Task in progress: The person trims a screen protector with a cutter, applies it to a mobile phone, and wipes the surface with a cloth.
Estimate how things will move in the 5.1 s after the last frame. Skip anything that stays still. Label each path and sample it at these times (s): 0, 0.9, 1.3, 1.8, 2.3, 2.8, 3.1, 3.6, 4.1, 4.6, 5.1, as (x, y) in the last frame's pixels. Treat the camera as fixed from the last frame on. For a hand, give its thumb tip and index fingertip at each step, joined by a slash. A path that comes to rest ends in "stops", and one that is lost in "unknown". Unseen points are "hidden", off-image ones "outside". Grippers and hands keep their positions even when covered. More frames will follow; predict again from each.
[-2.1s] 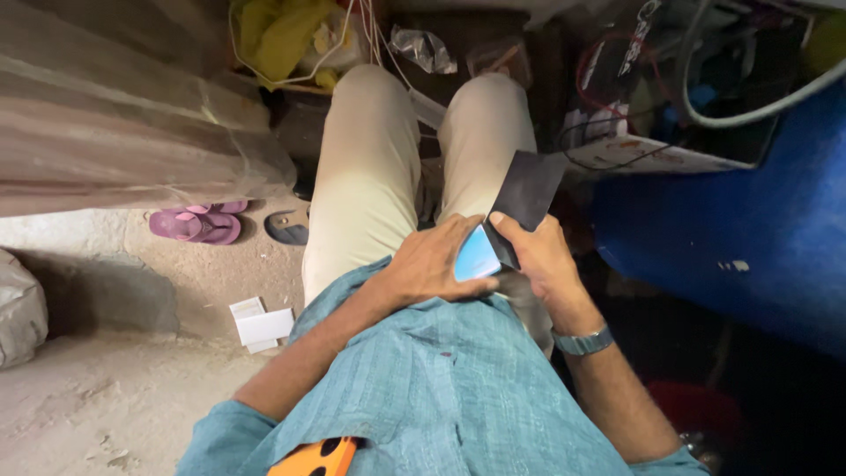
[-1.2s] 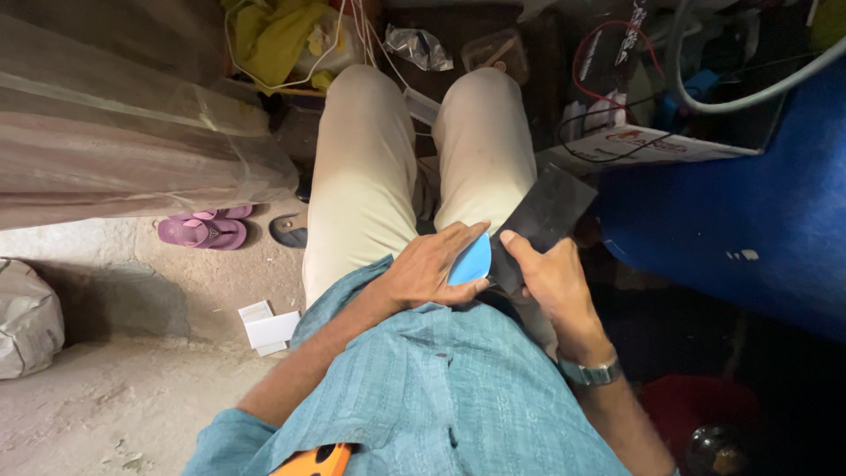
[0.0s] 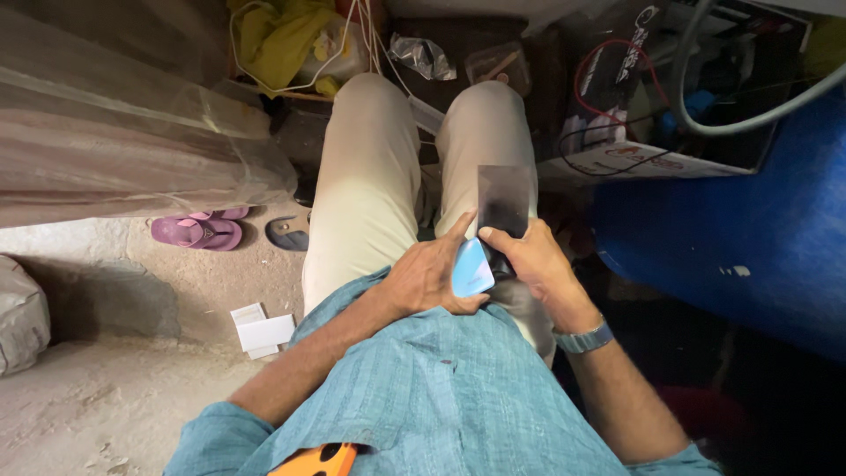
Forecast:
light blue smartphone: (471, 268) (459, 278) (471, 274) (461, 274) (461, 276) (459, 274) (456, 274) (457, 274) (453, 272) (460, 265) (455, 259)
thin black card with gold print: (504, 212) (563, 254) (564, 282) (532, 270) (529, 271) (511, 268) (500, 266) (494, 268) (475, 266) (493, 260) (482, 248)
left hand: (478, 303)/(467, 205) (446, 220)/(434, 220) (446, 193)/(443, 213) (455, 183)/(453, 197) (454, 190)/(450, 201) (445, 193)/(442, 201) (446, 193)/(443, 200) (443, 190)/(444, 197) (439, 190)/(438, 200) (443, 201)/(441, 210) (442, 199)/(442, 211)
right hand: (483, 233)/(482, 227) (524, 275)/(525, 270) (523, 293)/(525, 299) (502, 286)/(504, 292) (498, 296)/(504, 307) (491, 286)/(498, 284) (481, 285)/(490, 284) (477, 288)/(492, 295) (470, 278)/(489, 289) (480, 290)/(492, 278) (476, 271)/(492, 283)

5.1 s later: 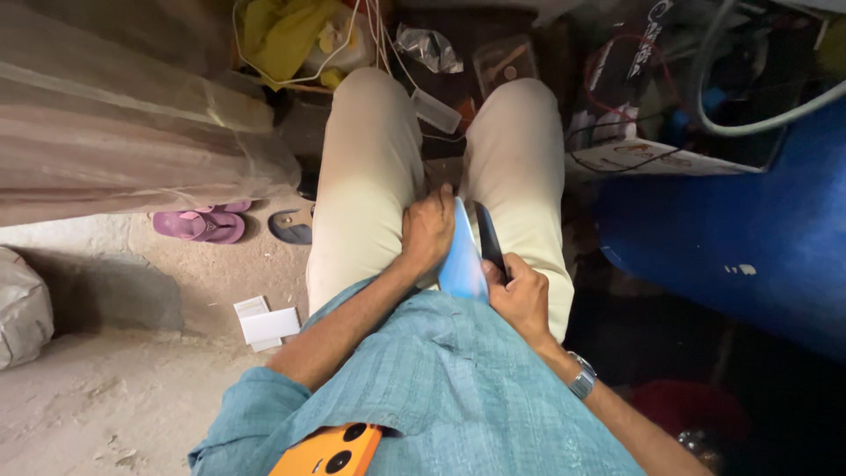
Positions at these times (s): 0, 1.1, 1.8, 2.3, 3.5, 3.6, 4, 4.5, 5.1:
light blue smartphone: (461, 253) (477, 248) (479, 243) (465, 234) (459, 199) (460, 199) (456, 199) (447, 200) (444, 200)
thin black card with gold print: (489, 242) (523, 159) (540, 164) (574, 158) (539, 204) (537, 204) (534, 204) (533, 200) (524, 210)
left hand: (450, 193)/(449, 205) (496, 224)/(447, 175) (501, 246)/(452, 173) (474, 213)/(446, 171) (454, 176)/(436, 131) (452, 177)/(437, 132) (440, 181)/(444, 134) (427, 177)/(439, 141) (425, 176)/(429, 145)
right hand: (484, 265)/(499, 277) (500, 185)/(505, 190) (510, 189)/(508, 203) (539, 183)/(533, 193) (504, 246)/(491, 216) (503, 247)/(488, 218) (501, 247)/(487, 215) (497, 246)/(485, 214) (485, 245)/(491, 214)

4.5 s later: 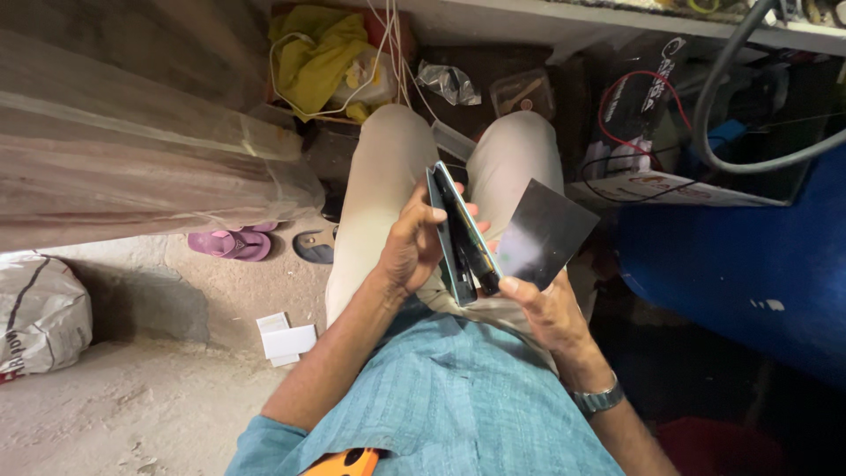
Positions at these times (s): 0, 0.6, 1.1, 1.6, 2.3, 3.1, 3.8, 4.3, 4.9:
light blue smartphone: (460, 234) (457, 233) (468, 227) (469, 230) (479, 237) (467, 268) (438, 274) (437, 283) (447, 278)
thin black card with gold print: (543, 238) (534, 247) (545, 264) (560, 258) (575, 215) (479, 167) (524, 213) (507, 237) (507, 258)
left hand: (441, 214)/(453, 177) (439, 212)/(444, 180) (449, 214)/(429, 166) (457, 206)/(422, 169) (498, 275)/(467, 175) (466, 261)/(476, 249) (438, 266)/(446, 258) (438, 276)/(446, 269) (447, 292)/(449, 289)
right hand: (506, 283)/(496, 249) (495, 281)/(502, 249) (498, 268)/(506, 250) (507, 270)/(512, 253) (519, 255)/(515, 239) (483, 212)/(492, 222) (486, 249)/(482, 252) (469, 282)/(472, 281) (470, 301)/(476, 302)

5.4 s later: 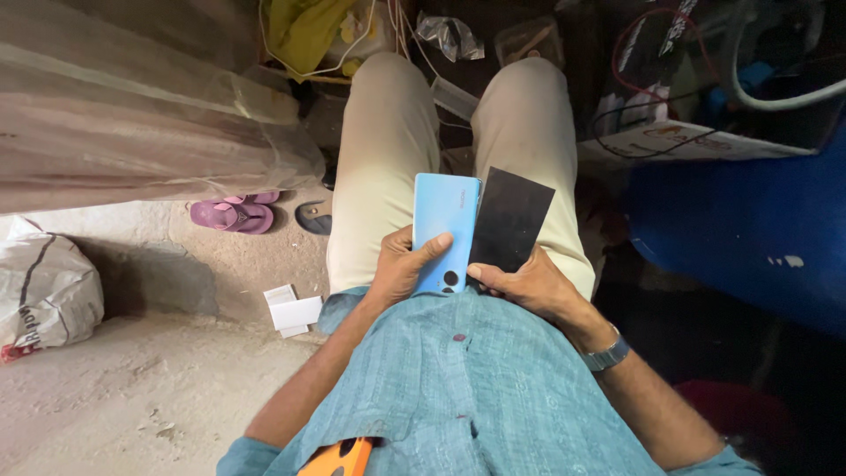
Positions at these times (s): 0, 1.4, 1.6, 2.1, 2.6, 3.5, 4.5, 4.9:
light blue smartphone: (443, 234) (483, 187) (480, 178) (484, 179) (487, 188) (487, 165) (485, 184) (485, 190)
thin black card with gold print: (509, 223) (563, 204) (553, 176) (557, 198) (544, 194) (562, 195) (543, 210) (538, 226)
left hand: (446, 237)/(451, 236) (485, 182)/(489, 181) (484, 177)/(486, 175) (487, 180)/(486, 177) (493, 186)/(494, 185) (491, 170)/(489, 165) (488, 181)/(489, 177) (486, 186)/(486, 180)
right hand: (469, 267)/(474, 262) (501, 233)/(502, 262) (501, 222)/(507, 226) (498, 230)/(500, 232) (497, 234)/(496, 219) (500, 226)/(501, 240) (489, 239)/(492, 226) (490, 246)/(496, 222)

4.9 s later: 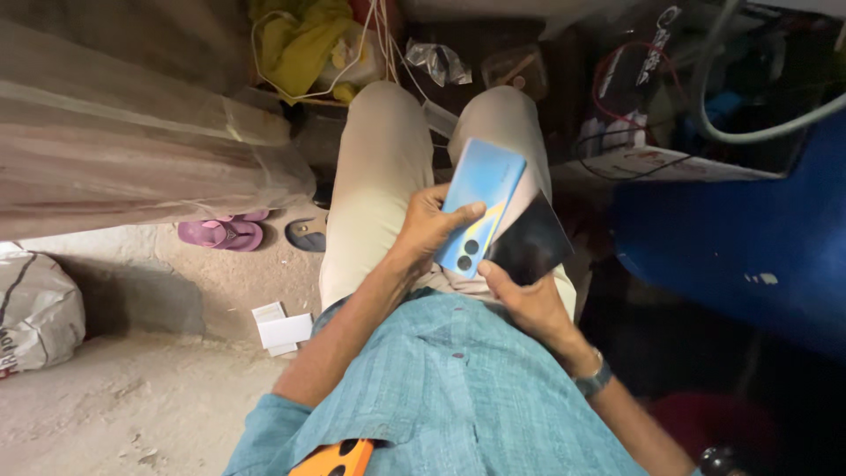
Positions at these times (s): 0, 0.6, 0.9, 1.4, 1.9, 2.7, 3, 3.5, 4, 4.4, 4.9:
light blue smartphone: (480, 208) (483, 205) (485, 200) (475, 199) (474, 175) (473, 178) (463, 170) (457, 170) stops
thin black card with gold print: (531, 242) (535, 245) (533, 226) (536, 238) (545, 188) (535, 188) (534, 180) (530, 183) (525, 185) (518, 209) (519, 196)
left hand: (481, 204)/(480, 198) (487, 202)/(486, 195) (484, 204)/(484, 198) (479, 196)/(478, 194) (478, 176)/(476, 176) (482, 178)/(478, 168) (477, 171)/(474, 162) (469, 169)/(465, 160) stops
right hand: (485, 262)/(491, 239) (482, 262)/(485, 249) (486, 262)/(488, 251) (485, 259)/(488, 250) (493, 229)/(491, 239) (488, 231)/(492, 236) (487, 219)/(488, 224) (486, 217)/(489, 222) (489, 209)/(486, 228) (483, 223)/(486, 235) (482, 225)/(488, 225)

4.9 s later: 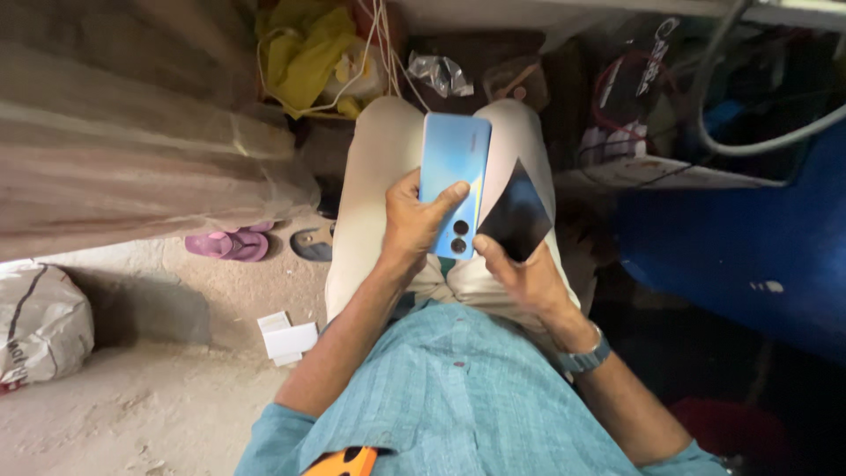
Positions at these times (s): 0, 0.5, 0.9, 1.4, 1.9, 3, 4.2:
light blue smartphone: (453, 185) (393, 148) (358, 140) (357, 144) (357, 141) (469, 176) (461, 174)
thin black card with gold print: (516, 214) (402, 253) (347, 266) (344, 267) (386, 237) (530, 219) (527, 219)
left hand: (463, 185)/(460, 179) (403, 158)/(403, 148) (353, 156)/(370, 149) (350, 157)/(367, 148) (365, 163)/(374, 153) (481, 182)/(473, 167) (474, 192)/(465, 176)
right hand: (479, 242)/(485, 242) (451, 246)/(449, 232) (422, 240)/(423, 238) (421, 244)/(423, 243) (423, 238)/(428, 234) (488, 239)/(491, 242) (484, 247)/(489, 242)

